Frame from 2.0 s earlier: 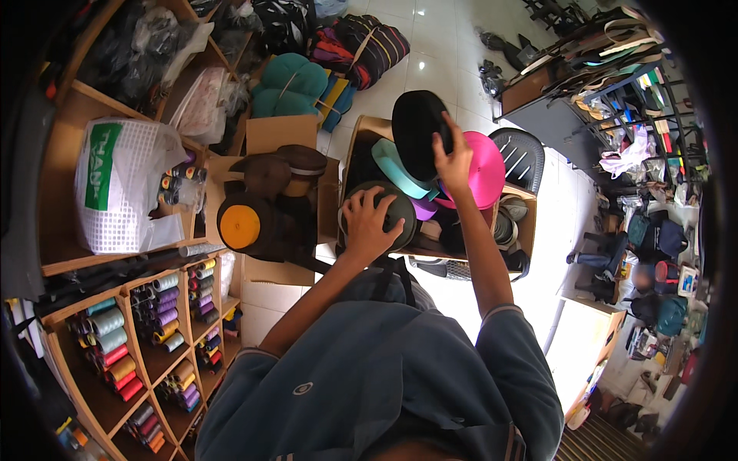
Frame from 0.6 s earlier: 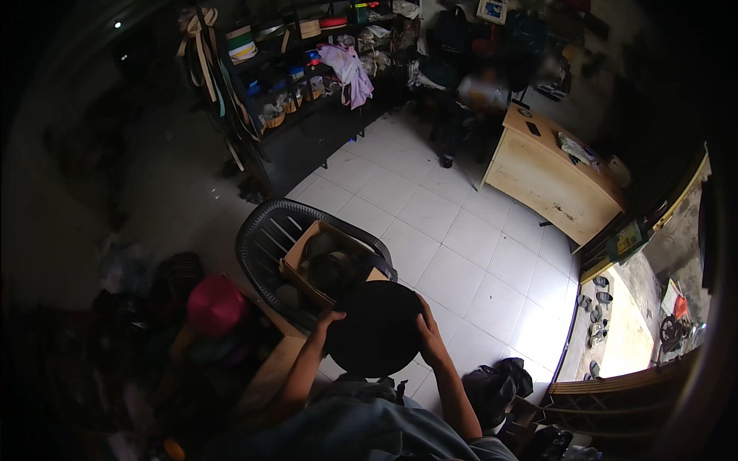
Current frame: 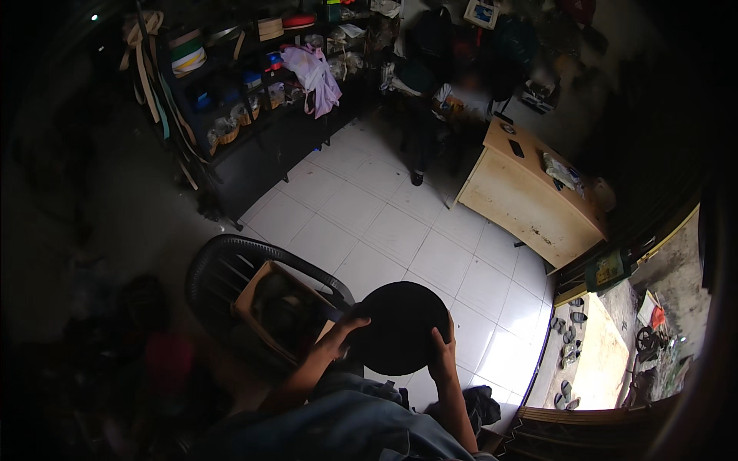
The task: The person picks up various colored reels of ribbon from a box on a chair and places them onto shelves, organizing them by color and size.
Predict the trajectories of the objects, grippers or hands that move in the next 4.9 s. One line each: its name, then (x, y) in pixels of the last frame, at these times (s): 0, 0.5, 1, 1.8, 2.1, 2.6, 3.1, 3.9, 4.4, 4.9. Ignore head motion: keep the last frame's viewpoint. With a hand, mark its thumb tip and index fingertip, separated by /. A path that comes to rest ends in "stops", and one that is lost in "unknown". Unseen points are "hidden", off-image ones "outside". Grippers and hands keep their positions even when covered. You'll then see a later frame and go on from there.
black webbing roll: (398, 328) (386, 242) (386, 173) (298, 98) (270, 88) (241, 33) (247, 26) stops
left hand: (367, 320)/(370, 307) (363, 237)/(362, 231) (354, 177)/(357, 175) (274, 118)/(281, 115) (250, 103)/(255, 106) (219, 36)/(225, 36) (215, 30)/(214, 22) stops
right hand: (433, 329)/(441, 310) (412, 236)/(418, 224) (406, 162)/(402, 159) (314, 83)/(312, 82) (285, 72)/(281, 73) (257, 23)/(252, 25) (265, 13)/(260, 15) stops

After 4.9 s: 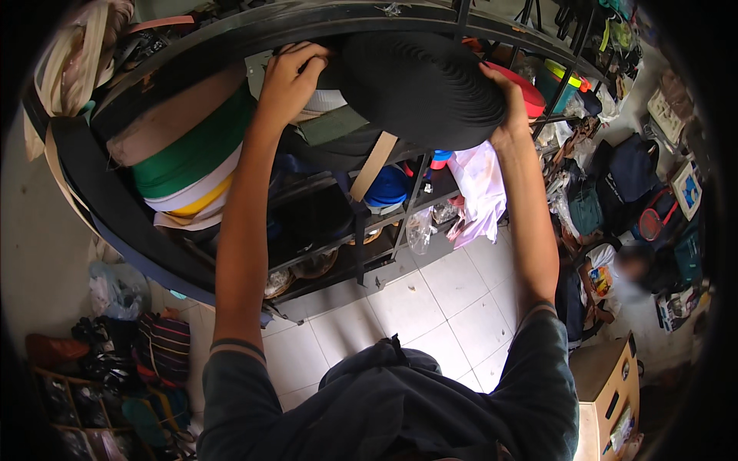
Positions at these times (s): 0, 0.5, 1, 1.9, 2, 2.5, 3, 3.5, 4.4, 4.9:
black webbing roll: (422, 90) (453, 96) (431, 84) (390, 71) (395, 71) (395, 78) (386, 71) (369, 64) (367, 70) (371, 71)
left hand: (319, 58)/(327, 51) (340, 82)/(337, 53) (337, 88)/(334, 55) (287, 58)/(291, 38) (289, 50)/(286, 38) (296, 53)/(299, 44) (299, 60)/(303, 52) (291, 51)/(288, 41) (294, 90)/(290, 73) (266, 39)/(272, 44)
right hand: (484, 69)/(468, 64) (518, 94)/(499, 83) (501, 78)/(483, 66) (473, 52)/(455, 44) (481, 50)/(464, 41) (464, 67)/(473, 55) (456, 55)/(462, 43) (444, 37)/(458, 45) (396, 93)/(432, 54) (380, 107)/(407, 56)

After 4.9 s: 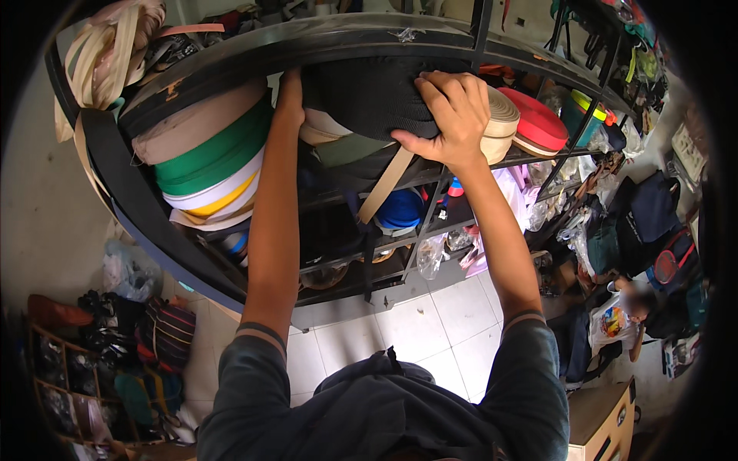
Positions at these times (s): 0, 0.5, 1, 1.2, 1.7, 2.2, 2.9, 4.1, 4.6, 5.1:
black webbing roll: (383, 98) (383, 100) (396, 107) (409, 101) (426, 115) (536, 155) (483, 243) (369, 425) (414, 394) (417, 374)
left hand: (294, 55)/(301, 59) (289, 57)/(303, 58) (288, 60)/(301, 60) (293, 57)/(304, 59) (291, 61)/(304, 59) (283, 75)/(287, 68) (445, 237)/(430, 222) (333, 429)/(332, 383) (374, 406)/(349, 355) (398, 399)/(357, 381)
right hand: (390, 134)/(418, 84) (425, 114)/(410, 89) (444, 134)/(426, 102) (473, 120)/(456, 83) (474, 145)/(478, 108) (565, 196)/(590, 177) (483, 291)/(487, 293) (420, 377)/(404, 353) (456, 358)/(447, 328) (457, 356)/(448, 326)

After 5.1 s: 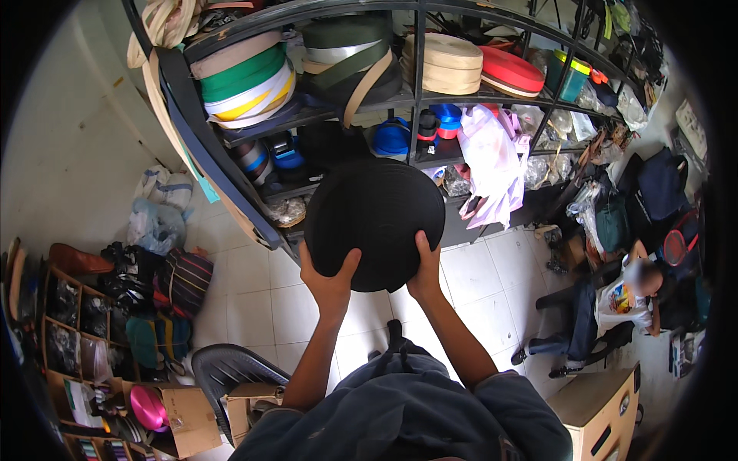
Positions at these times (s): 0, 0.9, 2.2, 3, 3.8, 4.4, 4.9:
black webbing roll: (375, 225) (467, 188) (526, 61) (506, 57) stops
left hand: (357, 248)/(324, 230) (452, 192)/(426, 175) (388, 133)/(381, 127) (380, 82)/(380, 76) (348, 73)/(343, 50) (324, 40)/(311, 37) (314, 39)/(301, 39)
right hand: (421, 231)/(419, 216) (499, 194)/(499, 187) (550, 61)/(544, 61) (520, 57)/(531, 54) (389, 57)/(368, 26) (368, 47)/(382, 21) (382, 33)/(389, 27)

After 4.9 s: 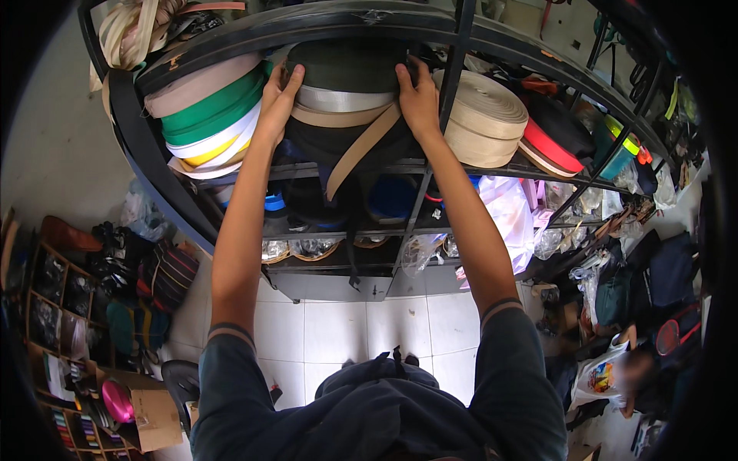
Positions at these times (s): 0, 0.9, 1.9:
dark olive green webbing roll: (348, 68) (357, 73) (396, 115)
left hand: (303, 65)/(293, 58) (319, 75)/(299, 57) (307, 84)/(315, 73)
right hand: (399, 65)/(412, 56) (416, 53)/(413, 51) (462, 122)/(456, 108)

